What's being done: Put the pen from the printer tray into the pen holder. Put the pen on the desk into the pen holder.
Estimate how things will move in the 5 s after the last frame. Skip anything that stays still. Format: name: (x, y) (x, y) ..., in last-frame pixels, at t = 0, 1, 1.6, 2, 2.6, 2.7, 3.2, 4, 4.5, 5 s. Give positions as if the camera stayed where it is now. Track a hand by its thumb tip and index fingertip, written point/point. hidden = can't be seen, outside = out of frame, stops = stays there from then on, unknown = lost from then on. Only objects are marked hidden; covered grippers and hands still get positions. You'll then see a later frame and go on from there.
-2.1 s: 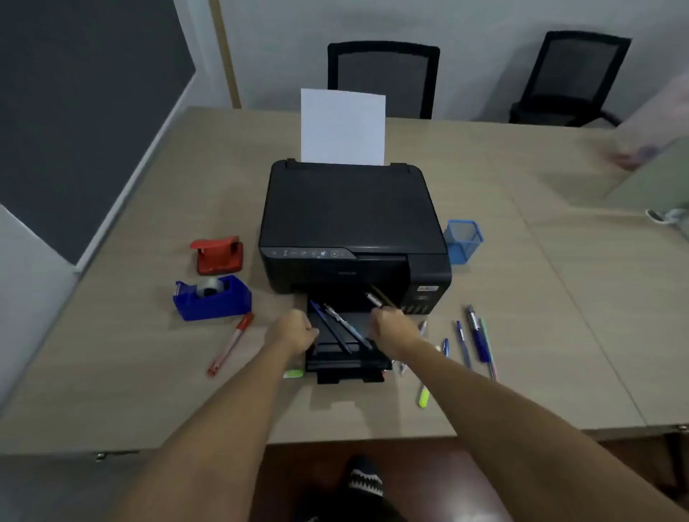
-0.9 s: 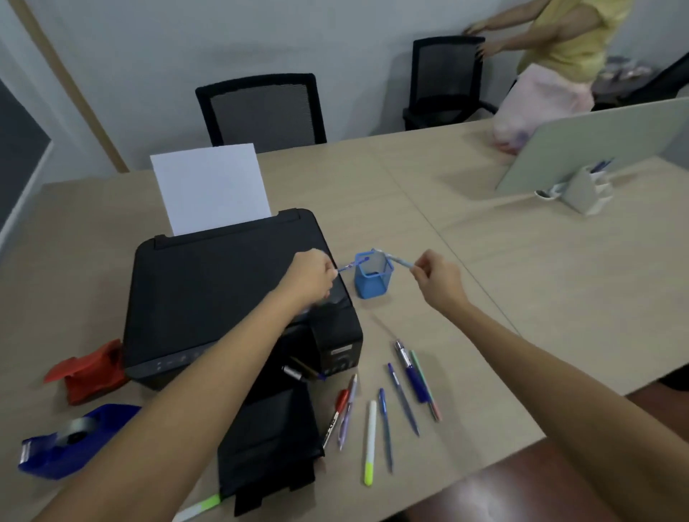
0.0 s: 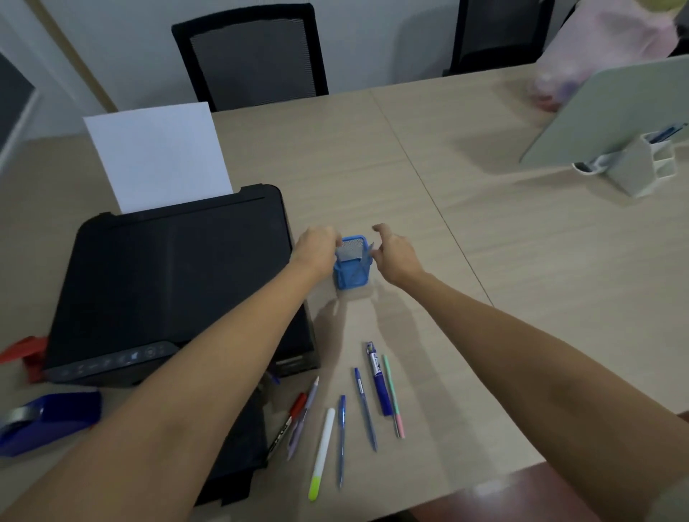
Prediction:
white highlighter with yellow cap: (322, 453) (322, 413) (339, 388) (312, 236) (331, 256) (333, 259) (346, 273) stops
blue ballpoint pen: (341, 440) (341, 440) (323, 314) (309, 216) hidden hidden hidden hidden hidden hidden
blue ballpoint pen: (365, 408) (371, 363) (365, 332) (412, 218) hidden hidden hidden hidden hidden hidden
thick blue and silver pen: (379, 378) (381, 372) (374, 350) (394, 229) (358, 247) stops
green and pink pen: (393, 396) (393, 396) (393, 396) (393, 396) (393, 396) (393, 396) (393, 396) (353, 394) (327, 398) (381, 226)
marker with red cap: (286, 425) (286, 425) (286, 425) (286, 425) (286, 425) (286, 425) (286, 425) (307, 401) (235, 412) (304, 230)
lilac pen: (303, 419) (303, 419) (303, 419) (303, 419) (303, 419) (303, 419) (303, 419) (313, 402) (341, 323) (370, 240)
left hand: (323, 252)/(336, 245) (312, 429)/(314, 410) (342, 403)/(340, 403) (323, 232)/(332, 227) (341, 244)/(340, 234) (339, 242)/(336, 230) (319, 324)/(323, 325) (296, 438)/(299, 398) (241, 413)/(248, 432) (306, 220)/(306, 219)
right hand: (377, 249)/(377, 230) (377, 390)/(380, 377) (374, 356)/(377, 358) (394, 227)/(390, 230) (361, 243)/(361, 239) (362, 242)/(362, 236) (384, 343)/(395, 344) (343, 412)/(348, 412) (319, 396)/(324, 405) (375, 233)/(369, 237)

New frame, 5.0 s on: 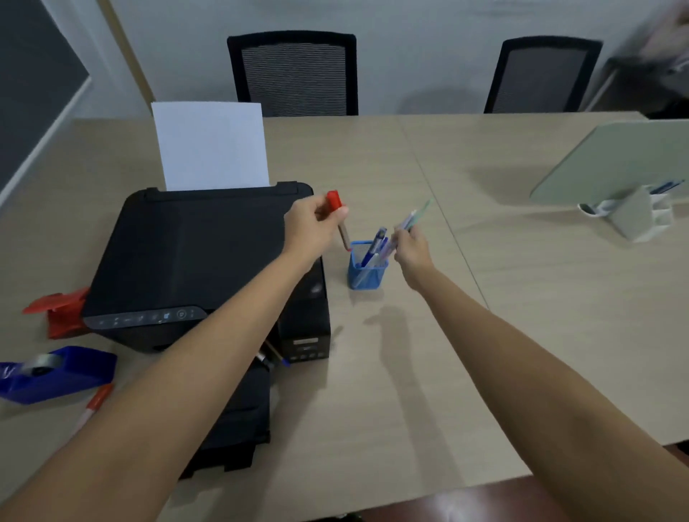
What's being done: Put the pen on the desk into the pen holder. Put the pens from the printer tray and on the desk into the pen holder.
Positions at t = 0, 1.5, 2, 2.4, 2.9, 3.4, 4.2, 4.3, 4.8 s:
marker with red cap: (339, 220) (369, 246) stops
white highlighter with green cap: (120, 468) (120, 468) (122, 467) (136, 463) (65, 405) (85, 425) (87, 316) (150, 275) (348, 223)
orange-red marker pen: (91, 409) (91, 409) (91, 409) (91, 409) (92, 407) (107, 420) (119, 306) (176, 264) (351, 205)
black marker: (264, 361) (264, 361) (248, 351) (229, 366) (205, 386) (213, 362) (230, 309) (277, 270) (413, 229)
gold pen with blue cap: (277, 353) (277, 353) (277, 353) (277, 353) (277, 353) (252, 342) (231, 300) (280, 253) (407, 222)
left hand: (346, 209)/(344, 209) (158, 276)/(165, 259) (116, 479)/(131, 452) (133, 469)/(134, 457) (78, 417)/(66, 410) (91, 433)/(88, 432) (114, 295)/(129, 293) (166, 247)/(188, 247) (356, 212)/(358, 211)
right hand: (399, 233)/(394, 236) (260, 248)/(263, 249) (247, 375)/(250, 356) (237, 359)/(254, 343) (223, 396)/(223, 385) (261, 362)/(268, 348) (230, 329)/(233, 328) (266, 287)/(272, 301) (403, 220)/(402, 229)

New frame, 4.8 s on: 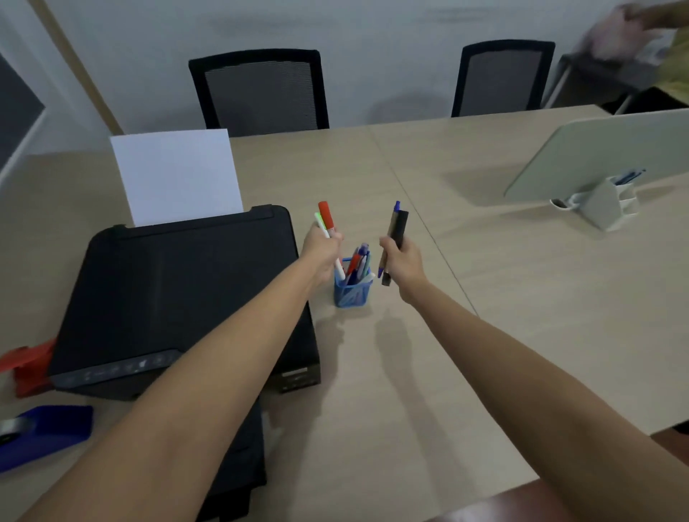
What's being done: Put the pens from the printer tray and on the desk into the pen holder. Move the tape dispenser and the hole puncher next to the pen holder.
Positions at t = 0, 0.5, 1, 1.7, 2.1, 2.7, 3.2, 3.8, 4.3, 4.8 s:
white highlighter with green cap: (329, 245) (336, 252) (344, 270) (336, 262) stops
orange-red marker pen: (331, 227) (341, 250) (342, 254) (333, 254) stops
black marker: (395, 246) (374, 256) (360, 264) (350, 261) stops
gold pen with blue cap: (389, 239) (368, 256) hidden hidden hidden hidden hidden hidden hidden hidden
blue tape dispenser: (39, 435) (39, 435) (39, 435) (39, 435) (39, 435) (39, 435) (57, 429) (27, 462) outside (167, 337)
red hole puncher: (28, 368) (28, 368) (28, 368) (28, 368) (28, 368) (28, 368) (28, 368) (14, 374) outside (301, 271)
left hand: (336, 233)/(338, 233) (352, 255)/(346, 252) (345, 254)/(348, 244) (322, 243)/(343, 253) (329, 213)/(330, 230) outside outside outside outside (147, 408)/(115, 362)
right hand: (384, 238)/(384, 248) (361, 262)/(366, 265) (368, 256)/(370, 248) (360, 251)/(344, 270) (375, 226)/(368, 244) (107, 220)/(115, 238) (19, 353)/(37, 358) (14, 356)/(42, 350) outside (332, 251)/(319, 253)

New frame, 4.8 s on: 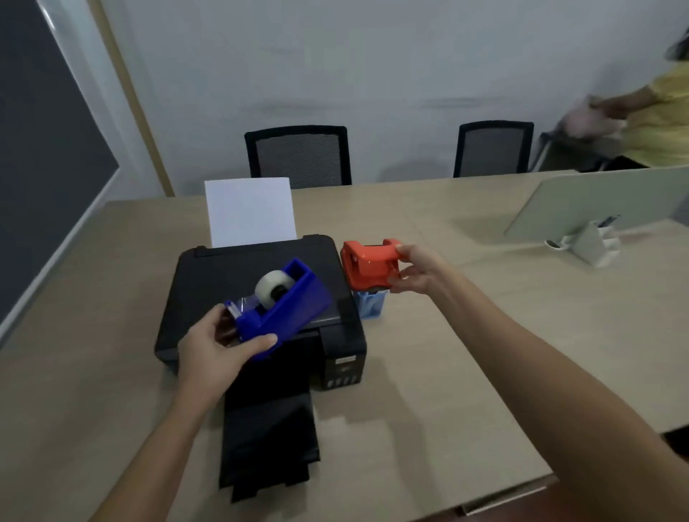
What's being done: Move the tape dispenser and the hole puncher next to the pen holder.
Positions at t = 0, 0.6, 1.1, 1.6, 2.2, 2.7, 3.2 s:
blue tape dispenser: (280, 306) (435, 356) (405, 337) (389, 329) (393, 324) (391, 329) (391, 329)
red hole puncher: (371, 265) (457, 330) (435, 342) (418, 331) stops
left hand: (280, 343)/(255, 314) (445, 381)/(423, 367) (420, 355)/(394, 359) (403, 352)/(378, 355) (412, 343)/(383, 351) (341, 399)/(343, 398) (179, 339)/(202, 335)
right hand: (393, 252)/(383, 253) (471, 318)/(469, 322) (448, 330)/(447, 334) (429, 316)/(427, 328) (429, 313)/(429, 323) (434, 300)/(438, 299) (360, 311)/(378, 309)

